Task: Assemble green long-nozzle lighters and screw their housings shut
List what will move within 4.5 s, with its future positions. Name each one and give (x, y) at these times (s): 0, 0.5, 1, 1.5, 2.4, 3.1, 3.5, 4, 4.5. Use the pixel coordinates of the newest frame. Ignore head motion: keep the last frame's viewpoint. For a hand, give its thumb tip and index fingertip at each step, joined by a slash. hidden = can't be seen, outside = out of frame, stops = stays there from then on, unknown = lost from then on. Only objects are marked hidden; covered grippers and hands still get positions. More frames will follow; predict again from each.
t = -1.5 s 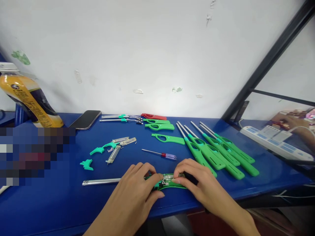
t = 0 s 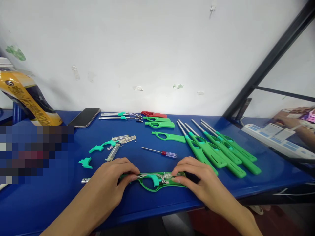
green long-nozzle lighter: (153, 181) (153, 181) (153, 181) (153, 180) (152, 181) (162, 178) stops
green housing cover half: (169, 136) (169, 136) (169, 136) (168, 136) (186, 155) (185, 166) (174, 169) stops
left hand: (133, 170)/(140, 178) (134, 170)/(141, 180) (134, 170)/(140, 181) (134, 171)/(139, 179) (136, 165)/(146, 165) (157, 179)/(167, 179) (157, 180)/(167, 182) (158, 181)/(166, 186) (157, 181)/(165, 186)
right hand: (172, 177)/(171, 179) (172, 177)/(170, 178) (172, 177)/(171, 179) (178, 143)/(173, 137) (192, 164)/(182, 147) (186, 169)/(179, 165) (181, 172)/(175, 173) (181, 173)/(173, 173) (180, 172)/(172, 171)

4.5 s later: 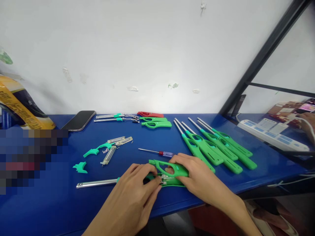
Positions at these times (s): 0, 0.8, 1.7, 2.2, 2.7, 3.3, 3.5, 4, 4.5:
green long-nozzle lighter: (159, 180) (150, 183) (148, 183) (149, 182) (150, 182) (149, 183) (149, 183) (150, 182) (151, 185)
green housing cover half: (172, 169) (168, 169) (159, 180) (159, 180) (159, 180) (159, 181) (159, 181) (160, 182) (162, 185)
left hand: (154, 183)/(162, 187) (135, 170)/(143, 157) (129, 176)/(138, 180) (129, 174)/(140, 176) (128, 175)/(138, 180) (114, 183)/(123, 174) (120, 176)/(126, 182) (125, 175)/(138, 173) (121, 180)/(140, 175)
right hand: (178, 172)/(170, 171) (168, 178)/(162, 164) (157, 191)/(153, 176) (164, 171)/(162, 173) (163, 168)/(167, 178) (163, 167)/(166, 177) (163, 167)/(166, 177) (147, 198)/(161, 181) (147, 211)/(160, 187)

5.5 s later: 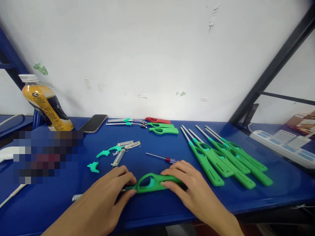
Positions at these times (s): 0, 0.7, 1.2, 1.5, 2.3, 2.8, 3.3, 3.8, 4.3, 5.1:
small red-handled screwdriver: (167, 159) (168, 159) (171, 162) (171, 161) (167, 171) (170, 168) (170, 168) (171, 168) (176, 165) (179, 164)
tiny screw: hidden hidden hidden hidden (135, 169) (138, 160) (138, 159) (138, 159) (146, 165) (146, 163)
left hand: (131, 184)/(136, 187) (121, 155)/(126, 154) (126, 157)/(124, 150) (125, 152)/(126, 158) (139, 156)/(135, 169) (137, 152)/(137, 160) (139, 153)/(137, 161) (141, 155)/(140, 162) (148, 159)/(149, 166) (149, 157)/(150, 165)
right hand: (164, 180)/(160, 179) (175, 162)/(167, 163) (176, 162)/(170, 162) (177, 163)/(171, 160) (178, 174)/(175, 175) (178, 174)/(177, 174) (177, 173)/(181, 181) (178, 170)/(184, 180) (183, 166)/(190, 173) (185, 165)/(193, 171)

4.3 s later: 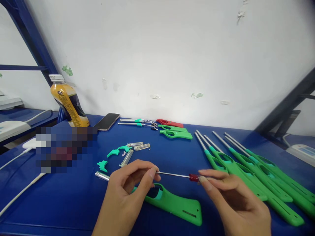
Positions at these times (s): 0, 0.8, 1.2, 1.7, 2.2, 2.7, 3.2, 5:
green long-nozzle lighter: (157, 196) (157, 196) (157, 196) (157, 196) (157, 196) (157, 196) (157, 196) (149, 194)
small red-handled screwdriver: (191, 177) (194, 176) (194, 176) (195, 176) (196, 175) (197, 175) (204, 178) (224, 199)
tiny screw: (157, 172) (156, 170) (156, 170) (156, 170) (157, 169) (158, 170) (165, 178) hidden
left hand: (158, 166)/(159, 174) (160, 163)/(160, 172) (160, 164)/(160, 173) (161, 162)/(160, 173) (161, 163)/(161, 172) (160, 166)/(162, 172) (164, 179)/(173, 180) (187, 209)/(199, 203)
right hand: (199, 180)/(208, 190) (202, 178)/(212, 188) (203, 178)/(212, 186) (203, 178)/(212, 188) (205, 178)/(214, 188) (206, 178)/(214, 187) (214, 176)/(222, 183) (227, 192)/(220, 181)

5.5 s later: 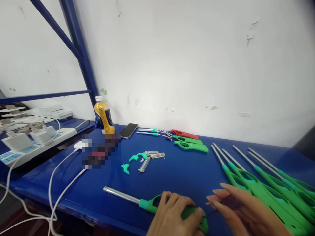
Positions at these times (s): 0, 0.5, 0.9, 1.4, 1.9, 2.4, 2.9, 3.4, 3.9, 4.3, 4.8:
small red-handled screwdriver: (224, 202) (214, 195) (213, 189) (217, 189) (213, 197) (214, 192) (216, 198) (216, 197) (215, 199) (217, 198) (216, 201)
left hand: (203, 228)/(201, 212) (199, 224)/(201, 208) (185, 212)/(199, 204) (189, 217)/(205, 210) (187, 216)/(205, 213) (189, 219)/(205, 211) (191, 221)/(205, 211) (191, 221)/(205, 211) stops

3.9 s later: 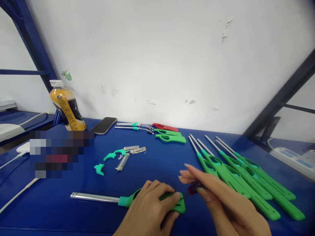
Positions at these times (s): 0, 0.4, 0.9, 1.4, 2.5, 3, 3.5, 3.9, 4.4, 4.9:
green long-nozzle lighter: (135, 198) (134, 198) (134, 198) (134, 198) hidden (202, 166) (198, 163) stops
small red-handled screwdriver: (192, 189) (194, 188) (192, 191) (194, 188) hidden (297, 206) (267, 187) (213, 176) (182, 163) (180, 166)
green housing cover half: (172, 138) (172, 138) (172, 138) (172, 138) (172, 138) (172, 138) (173, 137) (162, 152) (158, 175) (144, 177)
green housing base half: hidden hidden hidden hidden hidden hidden (173, 139) (162, 155) (159, 182) (152, 190)

